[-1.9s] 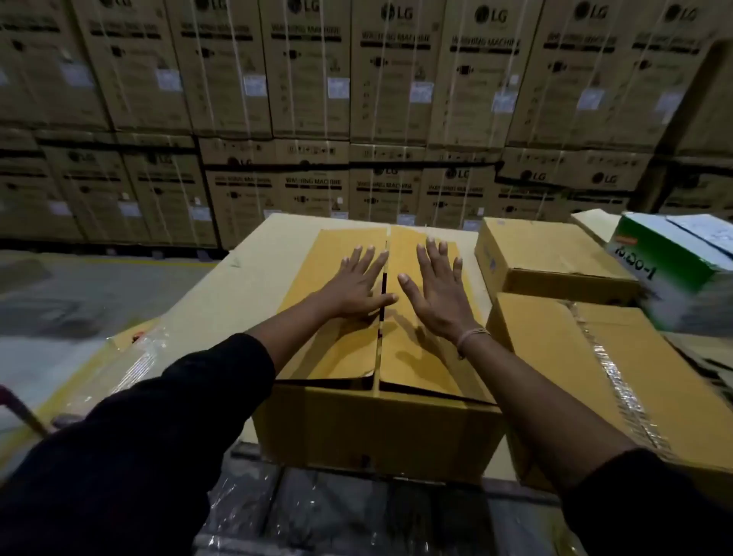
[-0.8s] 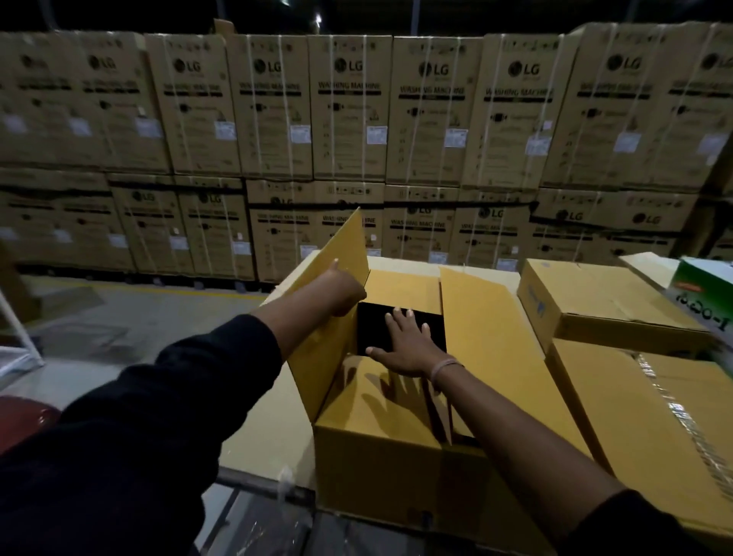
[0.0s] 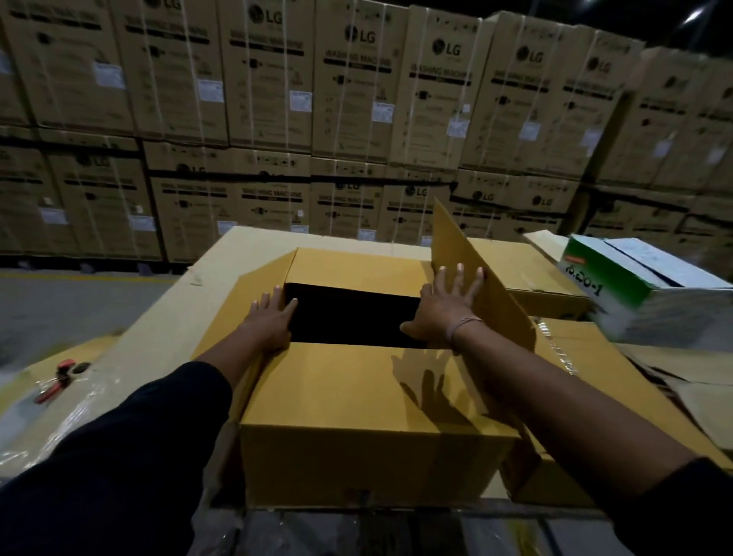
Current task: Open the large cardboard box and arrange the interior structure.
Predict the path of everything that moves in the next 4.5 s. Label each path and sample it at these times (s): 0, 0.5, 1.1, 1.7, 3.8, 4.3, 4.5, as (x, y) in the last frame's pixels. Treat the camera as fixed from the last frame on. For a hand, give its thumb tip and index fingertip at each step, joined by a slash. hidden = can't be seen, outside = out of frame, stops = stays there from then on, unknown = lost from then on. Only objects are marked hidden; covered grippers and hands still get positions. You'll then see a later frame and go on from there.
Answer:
large yellow cardboard box: (369, 367) (370, 373) (368, 373) (362, 346) (375, 397) (370, 394) (368, 399)
left hand: (287, 332)/(293, 297) (306, 324)/(307, 293) (303, 303)/(281, 267) (303, 308)/(283, 275) (271, 396)/(260, 341) (259, 399)/(260, 345) (248, 404)/(252, 351)
right hand: (405, 321)/(430, 284) (450, 342)/(471, 319) (390, 322)/(396, 292) (400, 260)/(405, 227) (478, 494)/(453, 434) (451, 480)/(454, 435) (449, 492)/(454, 440)

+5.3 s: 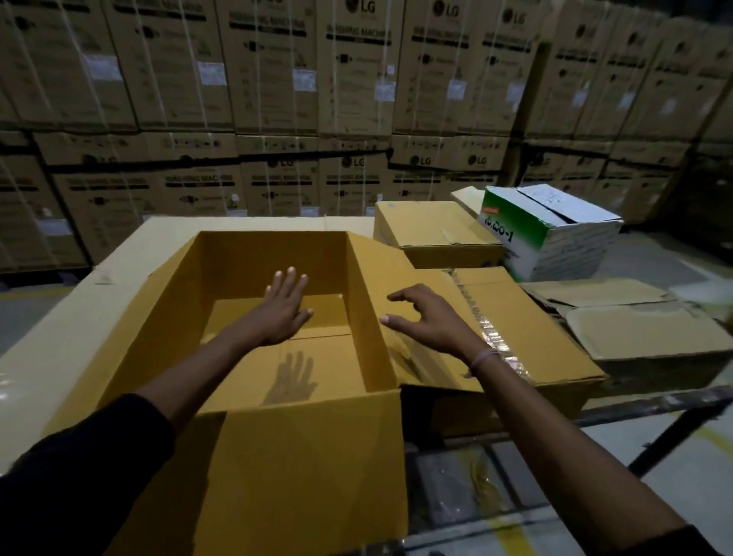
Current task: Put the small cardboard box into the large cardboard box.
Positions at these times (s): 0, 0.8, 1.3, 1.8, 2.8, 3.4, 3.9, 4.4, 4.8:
small cardboard box with blue logo: (435, 233) (444, 231) (436, 233) (431, 207) (386, 168) (374, 237) (374, 237) (329, 240) (269, 266)
left hand: (309, 311)/(302, 276) (425, 242)/(411, 228) (423, 234)/(398, 228) (411, 204)/(396, 202) (335, 173)/(302, 152) (315, 228)/(291, 224) (319, 220)/(297, 221) (269, 207)/(246, 204) (178, 257)/(158, 247)
right hand: (381, 318)/(390, 299) (476, 234)/(488, 228) (467, 234)/(480, 230) (463, 210)/(472, 210) (444, 182)/(464, 172) (429, 231)/(459, 235) (439, 230)/(444, 228) (389, 231)/(407, 224) (325, 250)/(346, 233)

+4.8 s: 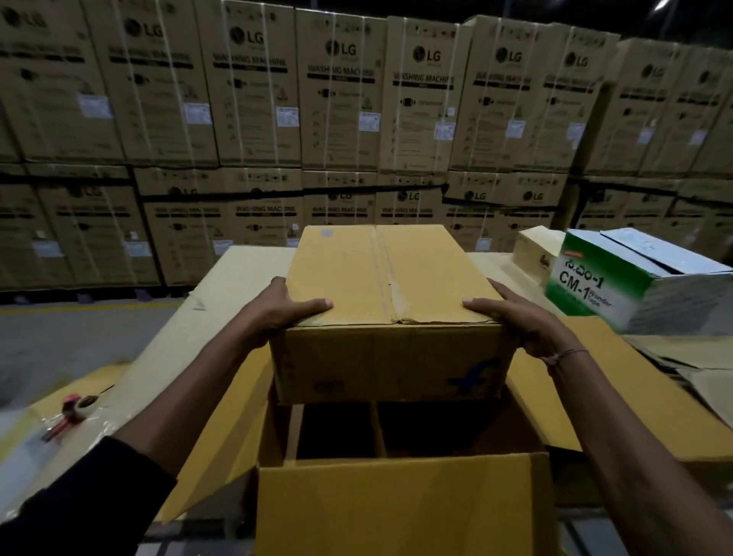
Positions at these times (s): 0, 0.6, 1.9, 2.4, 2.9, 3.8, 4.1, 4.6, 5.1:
small cardboard box with blue logo: (392, 310) (386, 365) (377, 368) (363, 369) (367, 376) (380, 375) (378, 376) (376, 366) (373, 360)
left hand: (330, 302)/(298, 288) (346, 373)/(303, 345) (391, 387)/(389, 369) (297, 320)/(301, 296) (280, 358)/(285, 321) (307, 345)/(311, 305) (323, 324)/(320, 293) (315, 270)/(302, 256) (304, 303)/(310, 275)
right hand: (465, 301)/(475, 282) (442, 357)/(460, 335) (424, 391)/(437, 367) (414, 393)/(436, 368) (384, 387)/(403, 361) (470, 342)/(481, 309) (422, 382)/(421, 367) (414, 329)/(416, 290) (414, 290)/(403, 257)

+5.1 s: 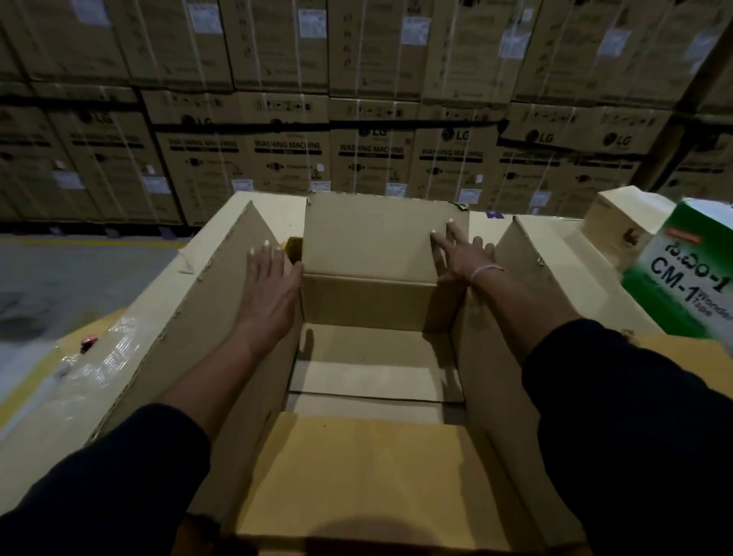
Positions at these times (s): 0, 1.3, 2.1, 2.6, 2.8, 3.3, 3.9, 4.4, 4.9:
small cardboard box with blue logo: (376, 378) (382, 387) (400, 366) (386, 378) (382, 373) (379, 365) (375, 358) stops
left hand: (284, 297)/(296, 259) (282, 308)/(295, 277) (260, 318)/(272, 311) (266, 401)/(291, 329) (295, 423)/(297, 331) (348, 527)/(318, 389) (260, 468)/(284, 370) (157, 448)/(144, 404) (190, 433)/(161, 365)
right hand: (443, 281)/(434, 232) (419, 402)/(425, 367) (507, 505)/(503, 478) outside/(484, 462) outside/(488, 415) (509, 550)/(518, 416) (614, 486)/(617, 418) (614, 483)/(625, 409) (589, 487)/(607, 406)

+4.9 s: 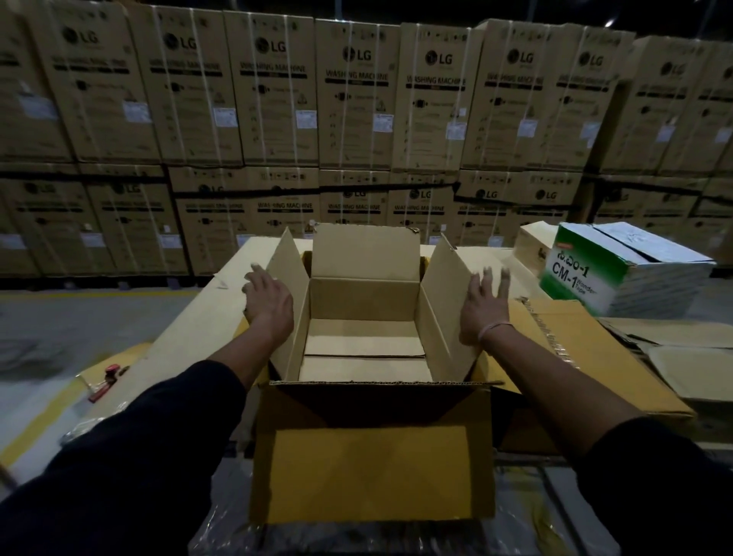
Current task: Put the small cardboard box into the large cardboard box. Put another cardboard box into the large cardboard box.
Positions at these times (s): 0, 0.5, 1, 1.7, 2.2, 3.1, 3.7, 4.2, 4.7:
cardboard box with printed tape: (590, 361) (590, 361) (590, 361) (590, 361) (590, 361) (566, 373) (564, 383) (582, 423) (608, 443)
left hand: (279, 311)/(265, 280) (331, 307)/(315, 268) (336, 296)/(314, 257) (523, 315)/(504, 274) (607, 353)/(583, 317) (567, 319)/(556, 296) (564, 321)/(545, 308) (592, 352)/(568, 332) (616, 388)/(600, 356)
right hand: (466, 325)/(474, 293) (445, 314)/(457, 270) (429, 287)/(462, 253) (617, 311)/(612, 306) (664, 352)/(656, 353) (600, 354)/(604, 341) (607, 364)/(608, 350) (644, 413)/(647, 392) (666, 439)/(666, 410)

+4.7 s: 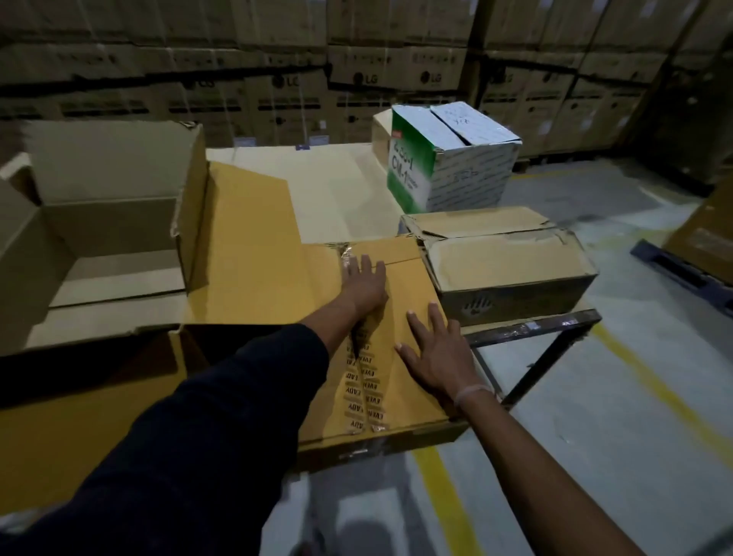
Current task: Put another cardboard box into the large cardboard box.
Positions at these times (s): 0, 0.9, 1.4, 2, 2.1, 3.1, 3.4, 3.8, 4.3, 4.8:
cardboard box with printed tape: (366, 350) (358, 355) (361, 373) (382, 435) (386, 455) (507, 493) (469, 348) (347, 74) outside outside
left hand: (384, 292)/(376, 260) (300, 371)/(258, 358) (320, 380)/(255, 366) (336, 444)/(260, 423) (336, 461)/(261, 439) (441, 511)/(320, 434) (386, 338)/(254, 272) (252, 16)/outside outside outside
right hand: (398, 342)/(413, 310) (401, 344)/(421, 309) (405, 363)/(424, 324) (425, 420)/(451, 369) (429, 438)/(457, 383) (610, 495)/(668, 408) (569, 325)/(646, 248) (429, 32)/outside outside outside

